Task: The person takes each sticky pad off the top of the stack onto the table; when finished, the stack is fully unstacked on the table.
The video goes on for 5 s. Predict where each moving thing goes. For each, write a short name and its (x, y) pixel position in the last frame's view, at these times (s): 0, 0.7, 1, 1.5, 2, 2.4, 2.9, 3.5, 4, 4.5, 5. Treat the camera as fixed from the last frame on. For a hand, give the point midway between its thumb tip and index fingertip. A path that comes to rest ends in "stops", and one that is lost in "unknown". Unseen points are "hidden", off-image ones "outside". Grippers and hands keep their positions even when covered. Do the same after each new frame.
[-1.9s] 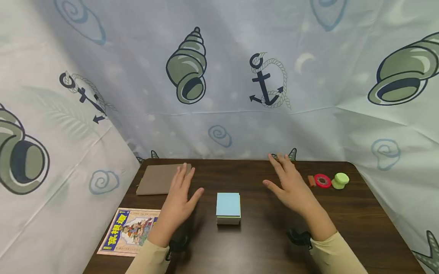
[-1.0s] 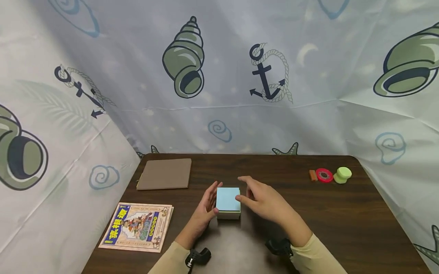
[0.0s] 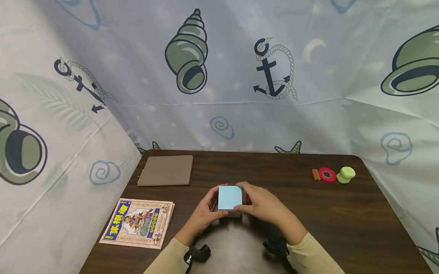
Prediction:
blue sticky note pad: (230, 198) (238, 192) (237, 189) (244, 180) (253, 167) (245, 159) (237, 165) stops
right hand: (229, 197) (236, 190) (236, 184) (248, 178) (257, 167) (248, 158) (237, 165) (235, 168) (238, 164) (241, 169) (229, 189)

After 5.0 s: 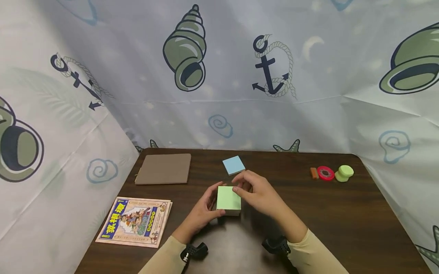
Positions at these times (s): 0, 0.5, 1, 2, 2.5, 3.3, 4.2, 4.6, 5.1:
green sticky note pad: (228, 198) (228, 198) (228, 198) (234, 189) (237, 177) (257, 165) stops
right hand: (227, 187) (227, 191) (227, 197) (233, 185) (237, 174) (256, 168) (257, 171) (254, 174) (254, 173)

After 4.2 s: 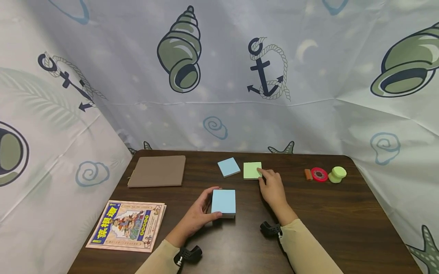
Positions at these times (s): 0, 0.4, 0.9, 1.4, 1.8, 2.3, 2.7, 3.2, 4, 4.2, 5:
blue sticky note pad: (224, 201) (224, 201) (224, 201) (224, 201) (224, 201) (224, 201) (224, 201) (224, 201) (237, 189) (242, 182) (273, 168)
right hand: (252, 173) (249, 175) (249, 175) (243, 172) (233, 179) (221, 197) (221, 201) (222, 200) (236, 184) (242, 175) (270, 166)

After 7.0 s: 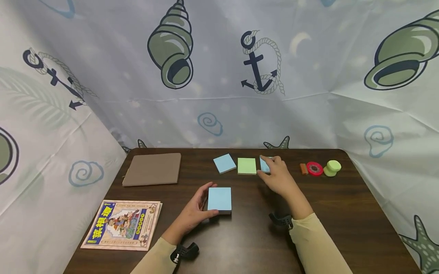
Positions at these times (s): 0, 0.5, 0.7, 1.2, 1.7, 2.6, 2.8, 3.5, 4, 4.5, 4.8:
blue sticky note pad: (219, 199) (219, 199) (219, 199) (219, 198) (221, 198) (235, 179) (238, 175) (238, 177) (235, 181) (232, 182) (231, 182)
right hand: (253, 163) (227, 180) (221, 187) (217, 197) (219, 199) (232, 174) (235, 170) (233, 177) (232, 180) (230, 185) (229, 186)

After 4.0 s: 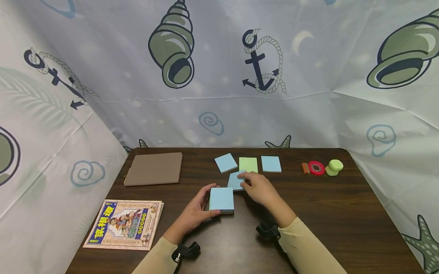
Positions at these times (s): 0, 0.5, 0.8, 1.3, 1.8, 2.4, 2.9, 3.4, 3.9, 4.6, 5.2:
blue sticky note pad: (222, 199) (222, 199) (222, 199) (222, 199) (222, 199) (221, 198) (221, 198) (224, 194) (239, 187) (258, 184) (255, 185)
right hand: (233, 180) (231, 185) (231, 186) (231, 185) (225, 186) (218, 199) (217, 197) (221, 192) (240, 184) (256, 181) (249, 184)

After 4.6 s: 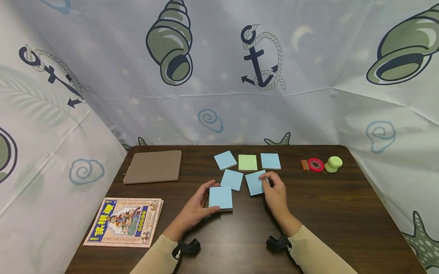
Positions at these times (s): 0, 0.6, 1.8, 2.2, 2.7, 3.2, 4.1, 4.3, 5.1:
blue sticky note pad: (221, 197) (221, 197) (221, 197) (221, 198) (221, 197) (223, 196) (248, 195) (257, 186) (281, 180)
right hand: (256, 179) (249, 181) (226, 190) (222, 194) (222, 196) (224, 195) (246, 183) (256, 176) (279, 168)

